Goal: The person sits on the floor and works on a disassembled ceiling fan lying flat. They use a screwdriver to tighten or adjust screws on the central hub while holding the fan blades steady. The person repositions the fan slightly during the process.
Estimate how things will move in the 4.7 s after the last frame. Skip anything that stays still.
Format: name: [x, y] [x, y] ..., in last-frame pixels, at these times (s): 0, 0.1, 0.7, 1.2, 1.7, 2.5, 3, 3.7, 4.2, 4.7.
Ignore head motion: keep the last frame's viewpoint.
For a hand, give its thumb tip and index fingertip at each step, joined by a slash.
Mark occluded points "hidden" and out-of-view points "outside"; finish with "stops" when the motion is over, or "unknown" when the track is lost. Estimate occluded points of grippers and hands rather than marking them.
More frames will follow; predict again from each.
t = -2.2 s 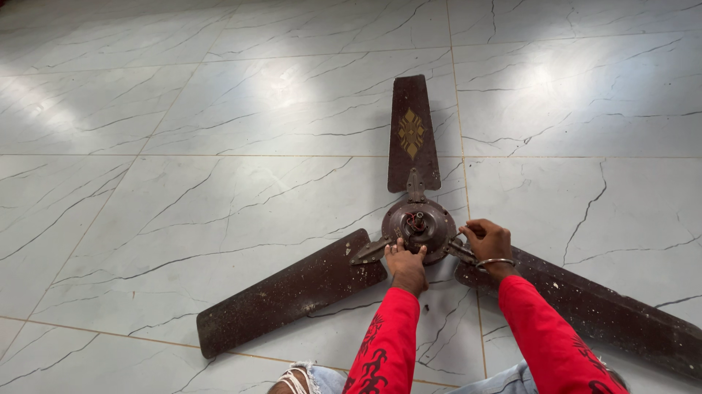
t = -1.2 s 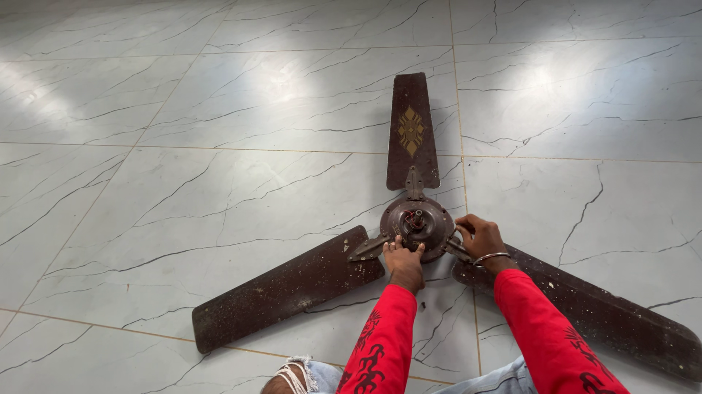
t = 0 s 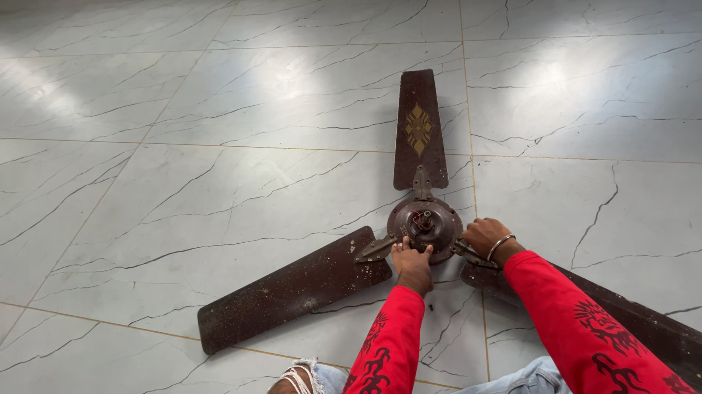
right hand: [467, 236]/[472, 240] [470, 237]/[473, 239] [460, 244]/[464, 240] [463, 235]/[472, 237] [460, 241]/[466, 240] [463, 235]/[468, 238] [461, 235]/[466, 237] [462, 228]/[463, 225] [464, 226]/[467, 224] [461, 225]/[466, 213]

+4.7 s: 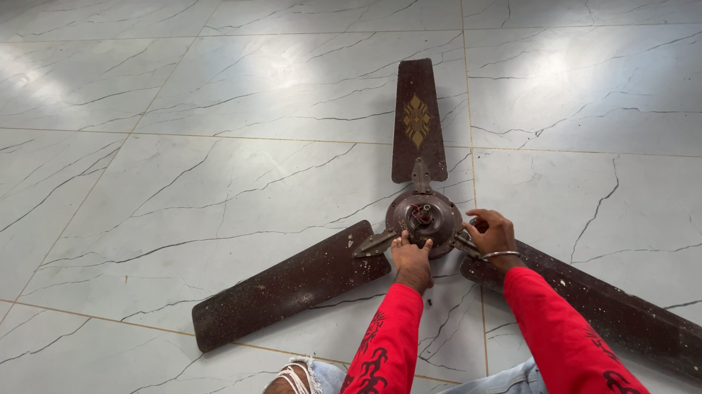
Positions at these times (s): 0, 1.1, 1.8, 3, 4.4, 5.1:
right hand: [459, 219]/[464, 206] [459, 219]/[466, 216] [463, 221]/[462, 211] [459, 229]/[462, 225] [463, 228]/[471, 233] [460, 241]/[471, 239]

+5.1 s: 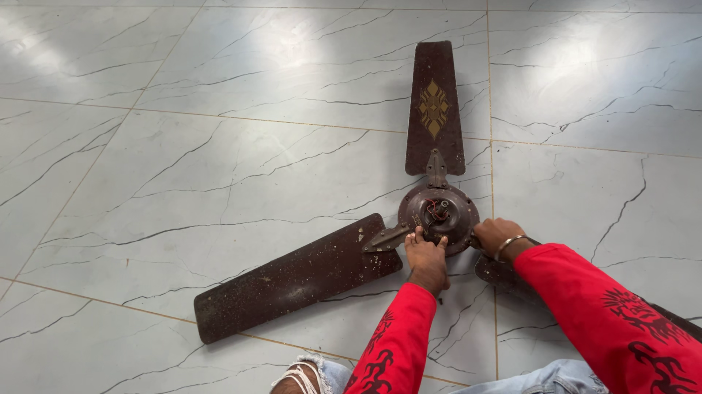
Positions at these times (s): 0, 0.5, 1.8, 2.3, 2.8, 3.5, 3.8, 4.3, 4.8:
small metal wrench: [473, 233] [478, 234] [501, 211] [481, 226] [479, 224] [487, 227] [487, 232] stops
right hand: [475, 240]/[486, 239] [483, 231]/[491, 237] [488, 214]/[501, 217] [471, 224]/[479, 227] [471, 227]/[478, 227] [483, 219]/[476, 217] [481, 223]/[482, 226] [480, 225]/[481, 225] [480, 226]/[486, 228]

